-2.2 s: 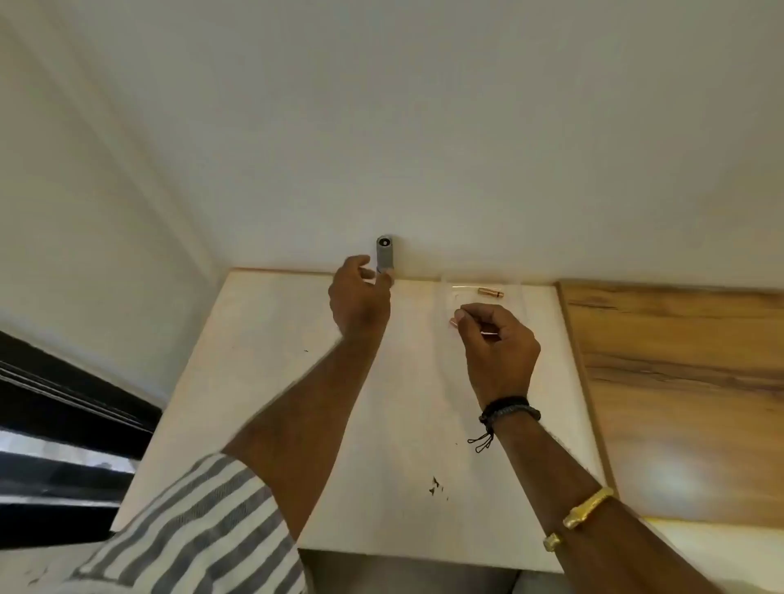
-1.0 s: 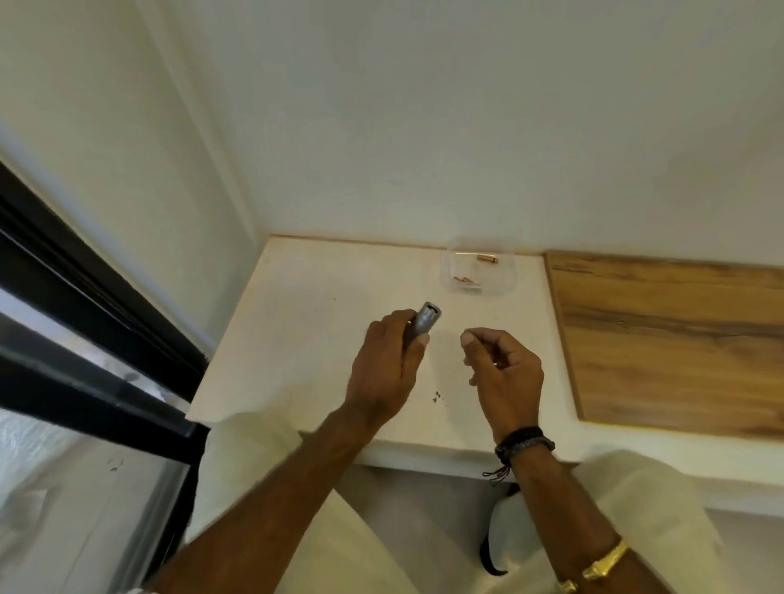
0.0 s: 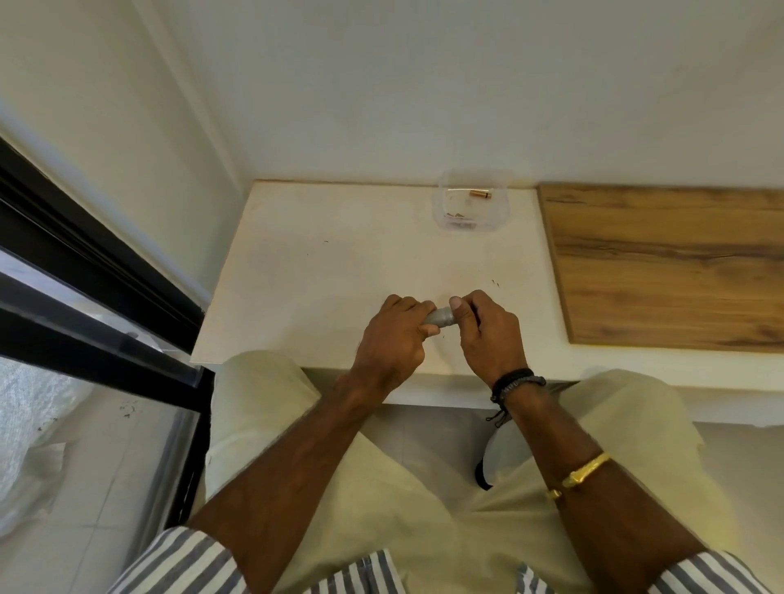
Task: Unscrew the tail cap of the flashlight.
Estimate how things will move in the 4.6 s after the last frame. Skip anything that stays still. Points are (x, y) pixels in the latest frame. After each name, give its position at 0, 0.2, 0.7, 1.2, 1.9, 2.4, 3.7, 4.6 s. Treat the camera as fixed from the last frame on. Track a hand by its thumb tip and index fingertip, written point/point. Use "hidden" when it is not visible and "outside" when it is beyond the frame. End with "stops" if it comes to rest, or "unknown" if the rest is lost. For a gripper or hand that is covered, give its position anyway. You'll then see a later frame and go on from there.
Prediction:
gray flashlight body: (434, 318) (441, 324) (443, 331) (431, 319) stops
left hand: (430, 320)/(432, 310) (441, 327)/(444, 312) (446, 328)/(450, 327) (429, 317)/(433, 319) (429, 321)/(433, 317) stops
right hand: (457, 299)/(458, 316) (467, 294)/(468, 334) (476, 299)/(474, 340) (452, 311)/(448, 308) (460, 325)/(451, 299) (457, 327)/(452, 305) (454, 318)/(451, 315) (439, 327)/(449, 292)

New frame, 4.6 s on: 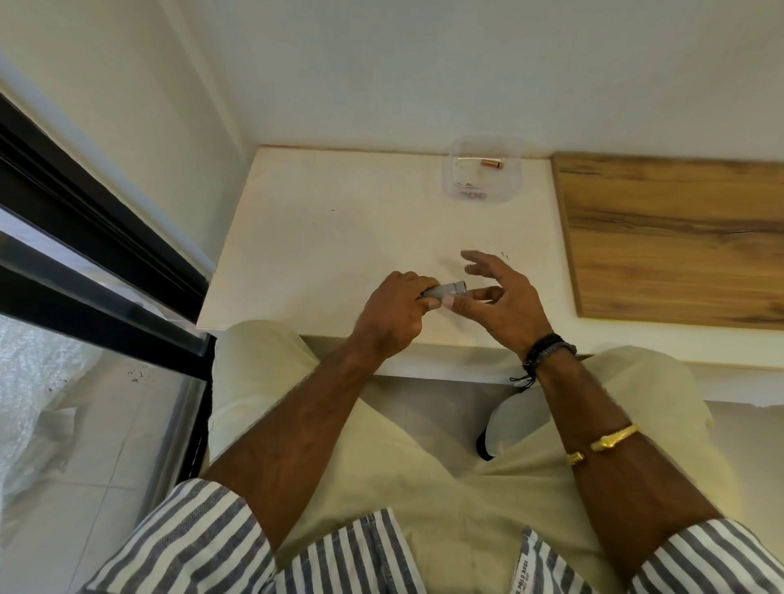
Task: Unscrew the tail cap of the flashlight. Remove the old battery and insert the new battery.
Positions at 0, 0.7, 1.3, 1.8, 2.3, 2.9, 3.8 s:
gray flashlight body: (439, 293) (433, 284) (436, 284) (442, 284) (431, 270) (411, 246) (413, 245)
gray flashlight tail cap: (463, 288) (497, 272) (503, 278) stops
black battery holder: hidden hidden hidden hidden (464, 278) (475, 266) (449, 282)
copper-colored battery: hidden hidden hidden hidden (465, 277) (477, 263) (450, 276)
left hand: (434, 296)/(438, 290) (435, 293)/(434, 278) (437, 294)/(438, 280) (426, 285)/(443, 270) (419, 274)/(430, 259) (411, 252)/(409, 236) (434, 269)/(438, 262)
right hand: (448, 296)/(459, 260) (487, 283)/(494, 266) (488, 284)/(506, 272) (469, 285)/(458, 282) (479, 284)/(474, 277) (490, 275)/(486, 268) (462, 286)/(459, 286)

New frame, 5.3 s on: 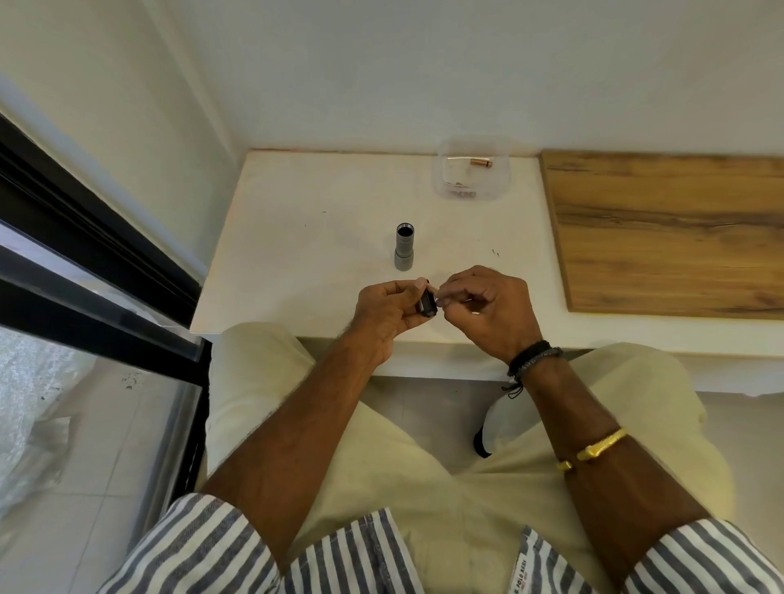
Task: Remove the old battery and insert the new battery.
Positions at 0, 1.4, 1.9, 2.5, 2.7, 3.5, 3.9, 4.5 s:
black battery holder: (426, 300) (436, 290) (440, 296) (447, 301) (444, 298) (448, 301) (438, 289) (442, 293)
copper-colored battery: (432, 295) hidden (495, 274) stops
black and copper battery: hidden hidden hidden hidden hidden (454, 298) (464, 285) (509, 275)
left hand: (420, 284)/(424, 289) (432, 289)/(433, 271) (437, 298)/(437, 274) (447, 303)/(446, 281) (445, 297)/(441, 277) (447, 298)/(442, 284) (431, 286)/(428, 270) (435, 287)/(444, 273)
right hand: (449, 300)/(440, 292) (475, 281)/(471, 274) (445, 292)/(446, 289) (453, 301)/(452, 293) (449, 291)/(450, 289) (456, 286)/(457, 286) (479, 276)/(473, 266) (516, 282)/(517, 275)

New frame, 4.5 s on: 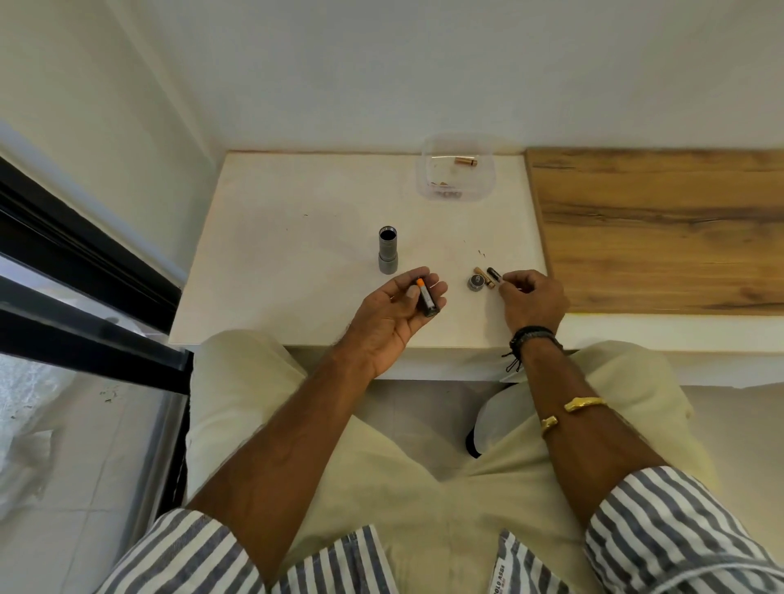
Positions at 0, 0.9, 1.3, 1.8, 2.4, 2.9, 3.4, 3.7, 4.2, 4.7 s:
black battery holder: (426, 298) (429, 302) (432, 306) (437, 307) (419, 293) (417, 293) (418, 288) stops
gray and orange battery: (425, 294) (434, 304) (437, 310) (443, 309) (475, 267) (501, 275) stops
left hand: (418, 291)/(428, 277) (421, 299)/(422, 282) (425, 303)/(427, 284) (431, 300)/(431, 283) (409, 291)/(410, 280) (408, 291)/(412, 279) (408, 287)/(412, 280) (407, 283)/(413, 274) stops
right hand: (502, 283)/(503, 276) (432, 298)/(435, 294) (436, 301)/(437, 298) (446, 303)/(443, 297) (477, 278)/(484, 268) (504, 277)/(508, 274) (486, 235)/(486, 226) (460, 175)/(453, 172) (456, 173)/(462, 171) (450, 185)/(447, 176)

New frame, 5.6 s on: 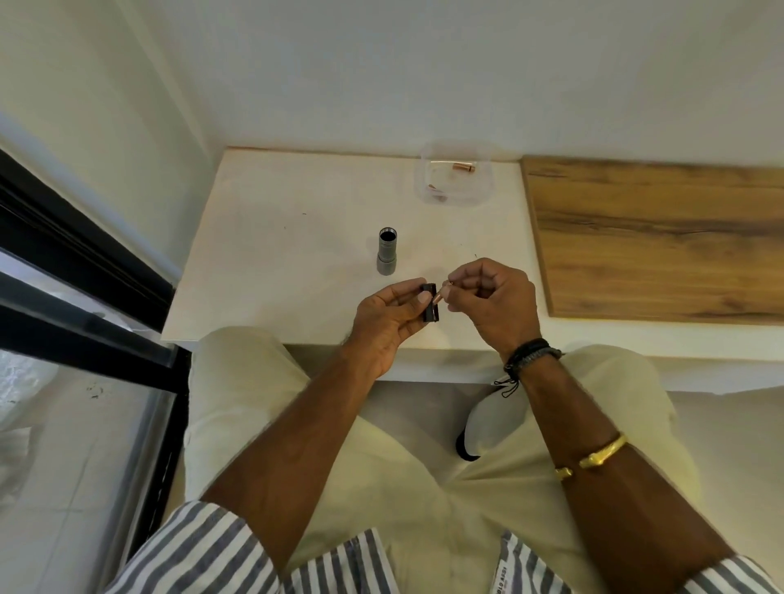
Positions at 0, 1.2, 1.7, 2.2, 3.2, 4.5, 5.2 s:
black battery holder: (429, 303) (429, 299) (418, 296) (413, 289) (421, 295) (423, 301) (410, 278)
copper-colored battery: (441, 294) (425, 300) hidden hidden hidden hidden hidden
copper-colored battery: (436, 191) (436, 191) (436, 191) (438, 184) (443, 277) (423, 299) (403, 278)
left hand: (425, 297)/(424, 284) (423, 293)/(428, 286) (408, 294)/(414, 283) (403, 288)/(414, 279) (412, 294)/(416, 279) (416, 298)/(420, 288) (404, 277)/(409, 273)
right hand: (446, 290)/(453, 281) (443, 282)/(447, 271) (449, 176)/(449, 170) (442, 178)/(451, 177) (453, 288)/(444, 273) (457, 278)/(452, 271) (466, 166)/(463, 162)

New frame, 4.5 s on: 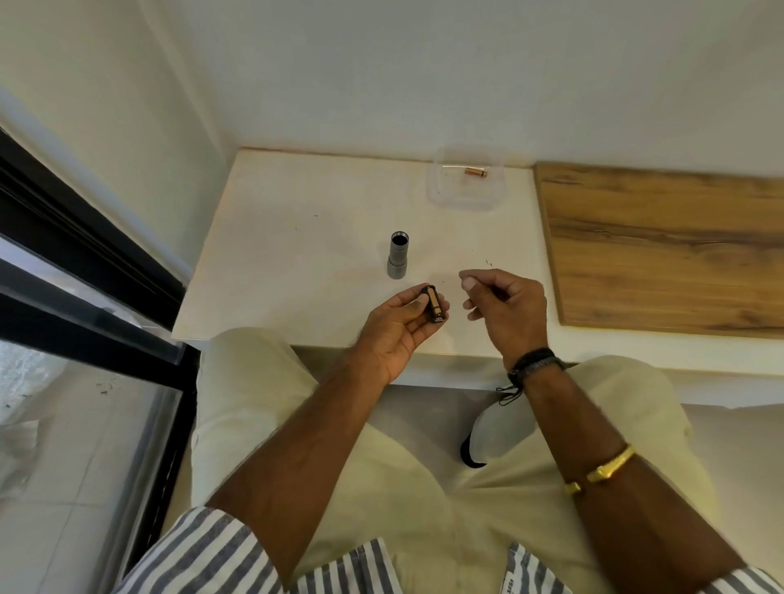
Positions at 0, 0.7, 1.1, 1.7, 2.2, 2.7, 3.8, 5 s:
black battery holder: (434, 305) (421, 282) (421, 288) (427, 286) (430, 298) (435, 308) (427, 301) (449, 296)
copper-colored battery: (434, 303) (414, 282) hidden hidden hidden hidden hidden hidden
copper-colored battery: (475, 173) (475, 173) (476, 172) (477, 170) (465, 282) (451, 308) (431, 301) (452, 293)
left hand: (427, 302)/(431, 292) (414, 280)/(419, 276) (412, 286)/(419, 281) (418, 286)/(426, 279) (424, 301)/(433, 291) (428, 309)/(433, 298) (423, 303)/(427, 290) (405, 250)/(395, 237)
right hand: (469, 282)/(464, 275) (479, 170)/(476, 166) (479, 176)/(465, 169) (474, 176)/(466, 170) (470, 287)/(467, 277) (453, 306)/(464, 297) (436, 312)/(436, 308) (453, 290)/(459, 277)

